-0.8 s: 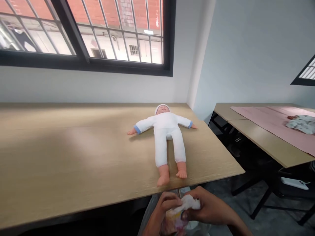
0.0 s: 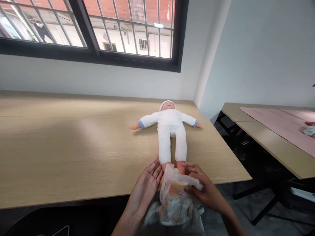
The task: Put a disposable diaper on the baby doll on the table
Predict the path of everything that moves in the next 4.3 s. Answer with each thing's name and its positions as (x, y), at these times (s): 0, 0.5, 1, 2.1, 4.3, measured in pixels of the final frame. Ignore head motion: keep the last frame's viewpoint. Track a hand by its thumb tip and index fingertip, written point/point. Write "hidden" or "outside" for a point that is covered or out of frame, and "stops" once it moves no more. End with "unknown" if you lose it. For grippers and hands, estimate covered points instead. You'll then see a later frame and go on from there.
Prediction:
baby doll in white outfit: (171, 125) (169, 124) (167, 122) (170, 109) (168, 124)
white disposable diaper: (176, 195) (193, 192) hidden (172, 142) hidden
left hand: (154, 163)/(159, 158) (157, 157)/(177, 156) (147, 141)/(174, 141) (165, 82)/(183, 89) (159, 164)/(177, 160)
right hand: (186, 190)/(182, 185) (210, 180)/(204, 166) unknown

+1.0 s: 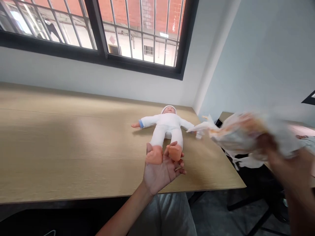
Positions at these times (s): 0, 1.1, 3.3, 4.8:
baby doll in white outfit: (168, 127) (172, 114) (169, 129) (169, 129)
white disposable diaper: hidden (172, 146) hidden (169, 152)
left hand: (150, 143)/(176, 144) (173, 91)/(187, 98) (159, 166)/(177, 163) (160, 175)/(154, 158)

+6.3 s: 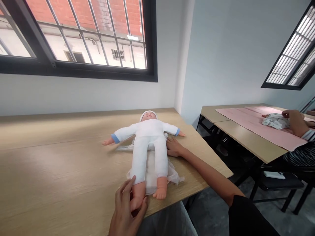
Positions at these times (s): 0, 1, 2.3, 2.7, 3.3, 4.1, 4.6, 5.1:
white disposable diaper: (152, 164) (152, 165) (153, 171) (150, 173) (156, 152) (153, 142) stops
left hand: (143, 196)/(134, 179) (147, 196)/(137, 178) (133, 180)/(135, 154) (131, 182)/(142, 159) (142, 161)/(148, 155) unknown
right hand: (164, 151)/(161, 146) (164, 148)/(162, 145) (177, 167)/(164, 166) (171, 175)/(164, 177) (172, 152)/(167, 148) (164, 132)/(166, 130) (173, 129)/(172, 129) (166, 130)/(167, 142)

